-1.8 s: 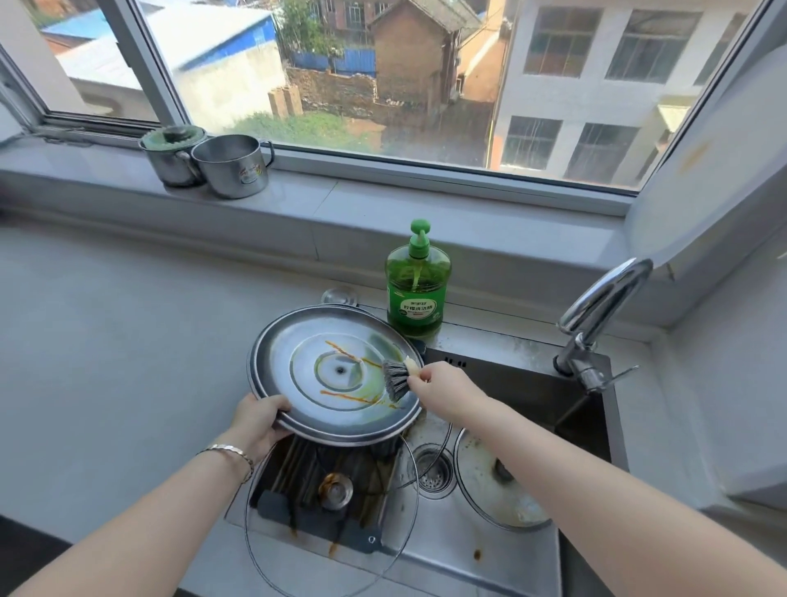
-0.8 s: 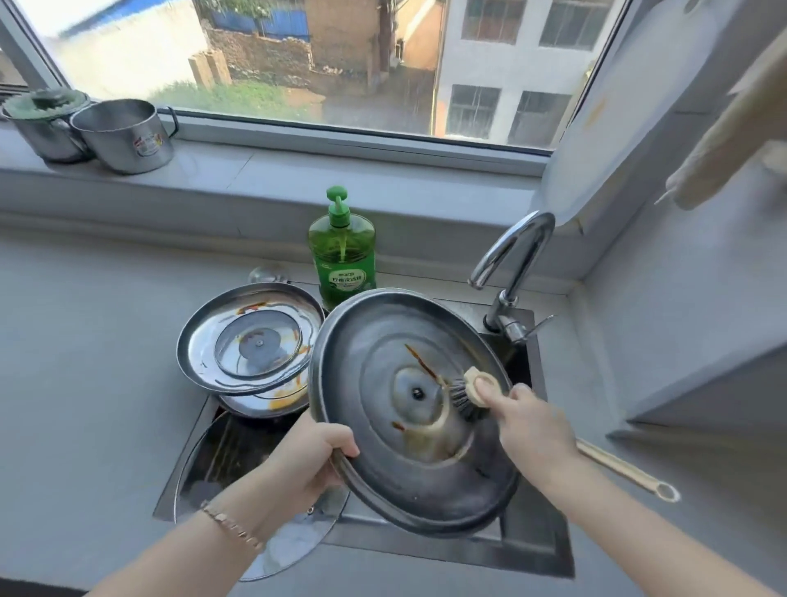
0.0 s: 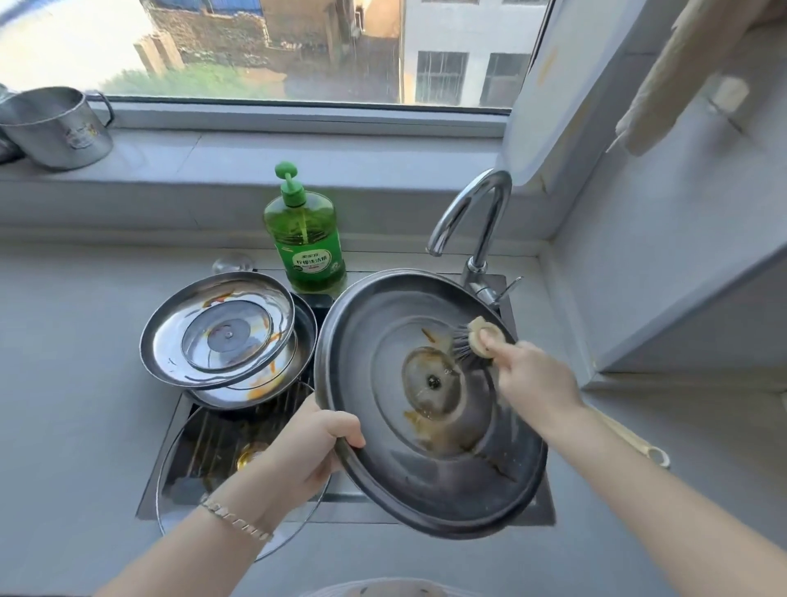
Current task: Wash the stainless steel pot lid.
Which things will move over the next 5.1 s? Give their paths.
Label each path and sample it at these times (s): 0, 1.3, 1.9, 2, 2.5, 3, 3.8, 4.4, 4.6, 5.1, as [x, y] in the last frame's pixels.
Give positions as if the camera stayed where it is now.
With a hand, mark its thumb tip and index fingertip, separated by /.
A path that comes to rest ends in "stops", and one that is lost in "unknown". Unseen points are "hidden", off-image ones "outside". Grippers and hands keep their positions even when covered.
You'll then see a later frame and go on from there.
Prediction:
stainless steel pot lid with black knob: [430, 399] [478, 418] [450, 432] [452, 429] [445, 409] [398, 369] [421, 449] [426, 426] [435, 431] [441, 448]
long-handled dish brush: [482, 341] [401, 331] [404, 319] [459, 295] [467, 287] [535, 358] [480, 300] [373, 376] [376, 376] [416, 324]
left hand: [358, 448]/[381, 397] [377, 446]/[399, 406] [367, 458]/[389, 407] [361, 459]/[389, 413] [366, 438]/[388, 394] [333, 426]/[344, 398] [337, 403]/[352, 382] [347, 419]/[369, 365] [354, 427]/[375, 369] [366, 448]/[391, 373]
right hand: [498, 351]/[473, 321] [421, 353]/[386, 320] [421, 336]/[393, 302] [474, 309]/[454, 278] [477, 310]/[462, 279] [493, 356]/[503, 380] [456, 333]/[471, 329] [361, 389]/[356, 341] [359, 398]/[358, 351] [397, 344]/[408, 297]

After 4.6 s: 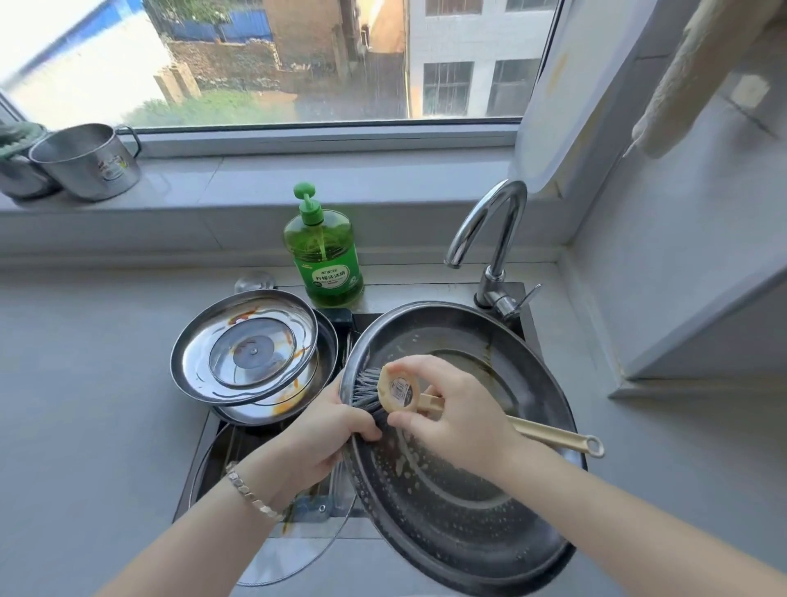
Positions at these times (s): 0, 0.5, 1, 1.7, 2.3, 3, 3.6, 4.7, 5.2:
stainless steel pot lid with black knob: [461, 444] [468, 462] [464, 452] [453, 426] [444, 420] [444, 425] [404, 387] [383, 390] [385, 369]
long-handled dish brush: [400, 390] [437, 336] [451, 312] [474, 331] [457, 365] [433, 377] [444, 433] [506, 442] [523, 376]
left hand: [379, 442]/[397, 383] [392, 464]/[413, 386] [386, 447]/[408, 371] [377, 437]/[389, 358] [368, 436]/[378, 358] [367, 440]/[372, 360] [334, 417]/[332, 343] [307, 403]/[305, 338] [296, 330]/[308, 335]
right hand: [384, 413]/[381, 366] [419, 357]/[428, 310] [432, 332]/[445, 289] [459, 355]/[473, 308] [447, 390]/[451, 337] [423, 404]/[424, 350] [434, 456]/[429, 402] [500, 458]/[487, 415] [474, 398]/[482, 398]

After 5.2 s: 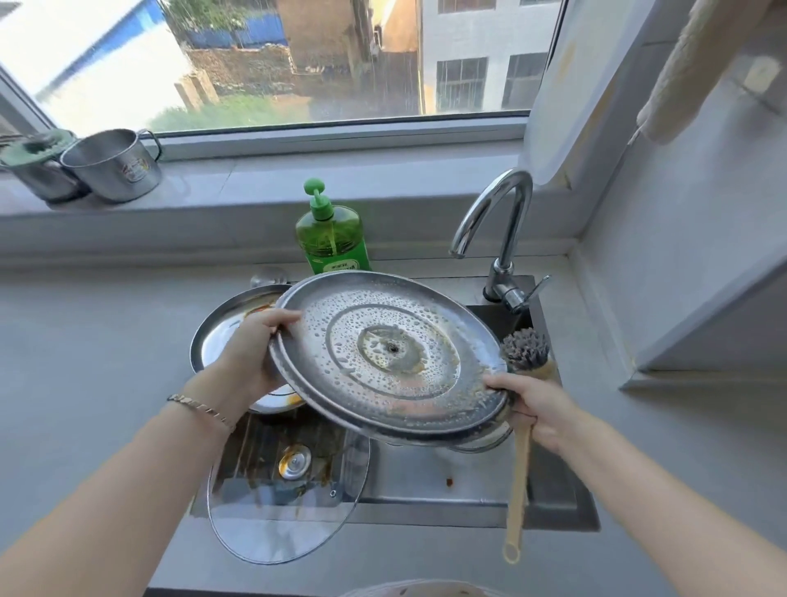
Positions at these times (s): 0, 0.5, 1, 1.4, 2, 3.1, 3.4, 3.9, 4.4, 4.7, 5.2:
stainless steel pot lid with black knob: [391, 356] [381, 323] [396, 340] [388, 338] [403, 355] [430, 374] [433, 372] [461, 380] [464, 366] [457, 378] [462, 389]
long-handled dish brush: [528, 363] [484, 365] [443, 408] [482, 386] [504, 380] [538, 364] [543, 367] [595, 365] [577, 323] [522, 328] [470, 329]
left hand: [305, 318]/[316, 322] [400, 388]/[414, 382] [379, 417]/[380, 393] [378, 414]/[376, 392] [375, 421]/[379, 393] [383, 436]/[393, 396] [386, 429]/[391, 395] [402, 433]/[394, 421] [511, 419]/[510, 382] [441, 347]/[447, 377] [444, 344]/[435, 383]
right hand: [479, 385]/[486, 385] [431, 374]/[442, 385] [427, 407]/[431, 393] [458, 386]/[463, 375] [486, 380]/[485, 360] [519, 366]/[520, 340] [525, 370]/[527, 340] [554, 374]/[572, 379] [517, 339]/[553, 331] [519, 309]/[530, 302] [460, 334]/[456, 303]

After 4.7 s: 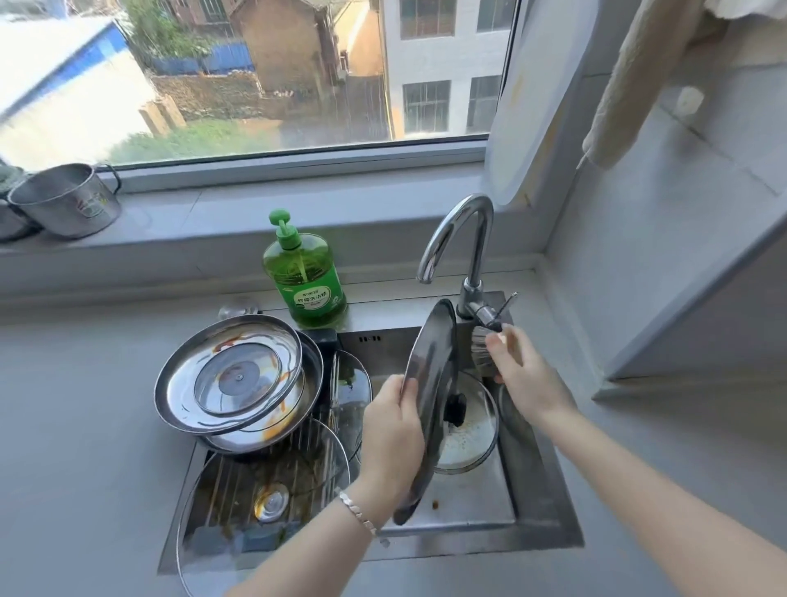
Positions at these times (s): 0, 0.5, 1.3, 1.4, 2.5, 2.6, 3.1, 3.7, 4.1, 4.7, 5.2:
stainless steel pot lid with black knob: [430, 406] [434, 419] [414, 403] [421, 404] [380, 386] [382, 388] [375, 397] [400, 427] [390, 417] [402, 419] [413, 430]
long-handled dish brush: [492, 350] [439, 356] [420, 403] [430, 357] [402, 438] [424, 410] [412, 395] [428, 378] [385, 425] [439, 357] [450, 330]
left hand: [412, 375]/[420, 406] [413, 373]/[407, 414] [367, 342]/[380, 391] [358, 340]/[376, 388] [312, 345]/[332, 391] [310, 349]/[327, 394] [323, 352]/[339, 408] [346, 364]/[355, 414] [334, 359]/[339, 410] [362, 357]/[345, 416] [376, 366]/[356, 421]
right hand: [486, 332]/[498, 323] [430, 362]/[425, 331] [405, 409]/[400, 356] [419, 360]/[419, 320] [389, 453]/[378, 406] [412, 406]/[407, 371] [402, 388]/[403, 363] [417, 366]/[418, 339] [365, 435]/[356, 389] [431, 355]/[426, 331] [435, 318]/[433, 305]

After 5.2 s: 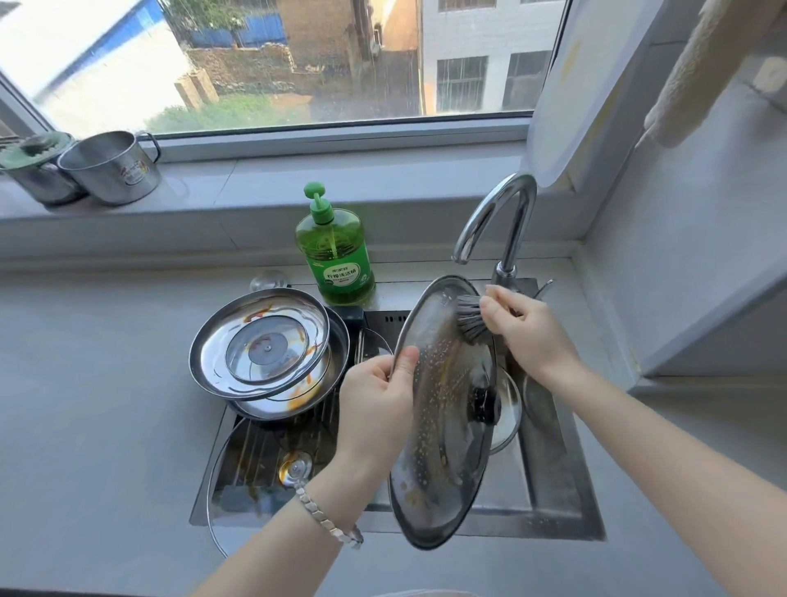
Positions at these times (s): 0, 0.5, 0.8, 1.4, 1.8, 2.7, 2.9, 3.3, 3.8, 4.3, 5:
stainless steel pot lid with black knob: [445, 410] [445, 403] [455, 413] [479, 405] [462, 400] [436, 395] [436, 402] [442, 404] [454, 414] [467, 428] [436, 424]
long-handled dish brush: [486, 313] [448, 321] [531, 320] [576, 285] [483, 285] [463, 348] [438, 345] [469, 338] [447, 327] [449, 325] [522, 318]
left hand: [410, 344]/[389, 396] [414, 344]/[396, 394] [417, 361]/[394, 409] [424, 373]/[410, 408] [467, 340]/[448, 378] [380, 327]/[390, 371] [378, 334]/[388, 376] [399, 334]/[402, 378] [405, 342]/[408, 389] [428, 352]/[420, 400] [380, 346]/[389, 382]
right hand: [471, 299]/[468, 286] [445, 310]/[433, 292] [528, 298]/[519, 314] [532, 297]/[543, 297] [447, 333]/[463, 289] [446, 331]/[444, 326] [430, 339]/[432, 311] [459, 329]/[450, 311] [443, 319]/[445, 296] [445, 317]/[442, 288] [519, 305]/[523, 295]

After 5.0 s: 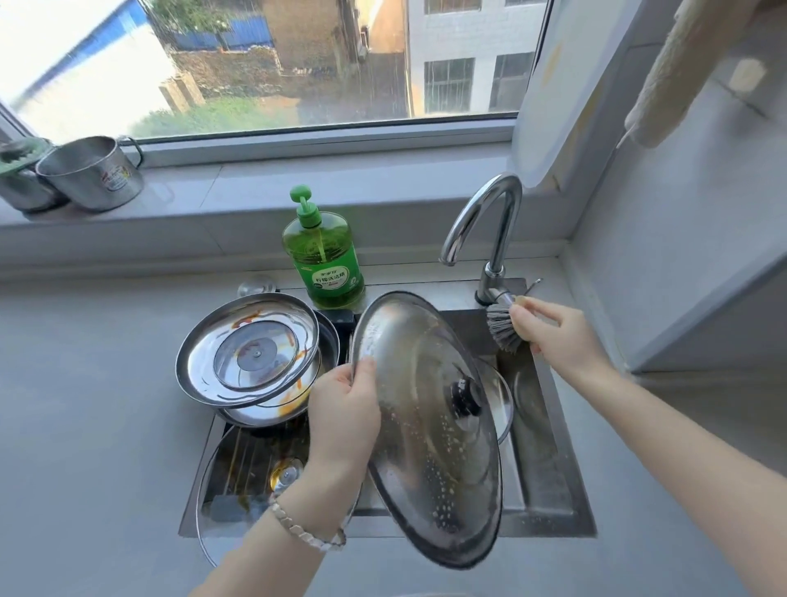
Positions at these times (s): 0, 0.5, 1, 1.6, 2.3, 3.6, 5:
stainless steel pot lid with black knob: [425, 427] [420, 419] [428, 417] [408, 410] [374, 376] [376, 369] [379, 377]
long-handled dish brush: [510, 319] [467, 373] [464, 364] [464, 400] [460, 408] [516, 381] [437, 389]
left hand: [369, 351]/[378, 386] [367, 351]/[371, 399] [370, 353]/[369, 399] [333, 368]/[330, 404] [292, 356]/[299, 360] [362, 370]/[377, 367] [330, 340]/[364, 354]
right hand: [507, 306]/[511, 296] [457, 354]/[451, 353] [456, 356]/[463, 325] [451, 388]/[457, 365] [448, 402]/[440, 383] [468, 398]/[509, 356] [431, 406]/[421, 373]

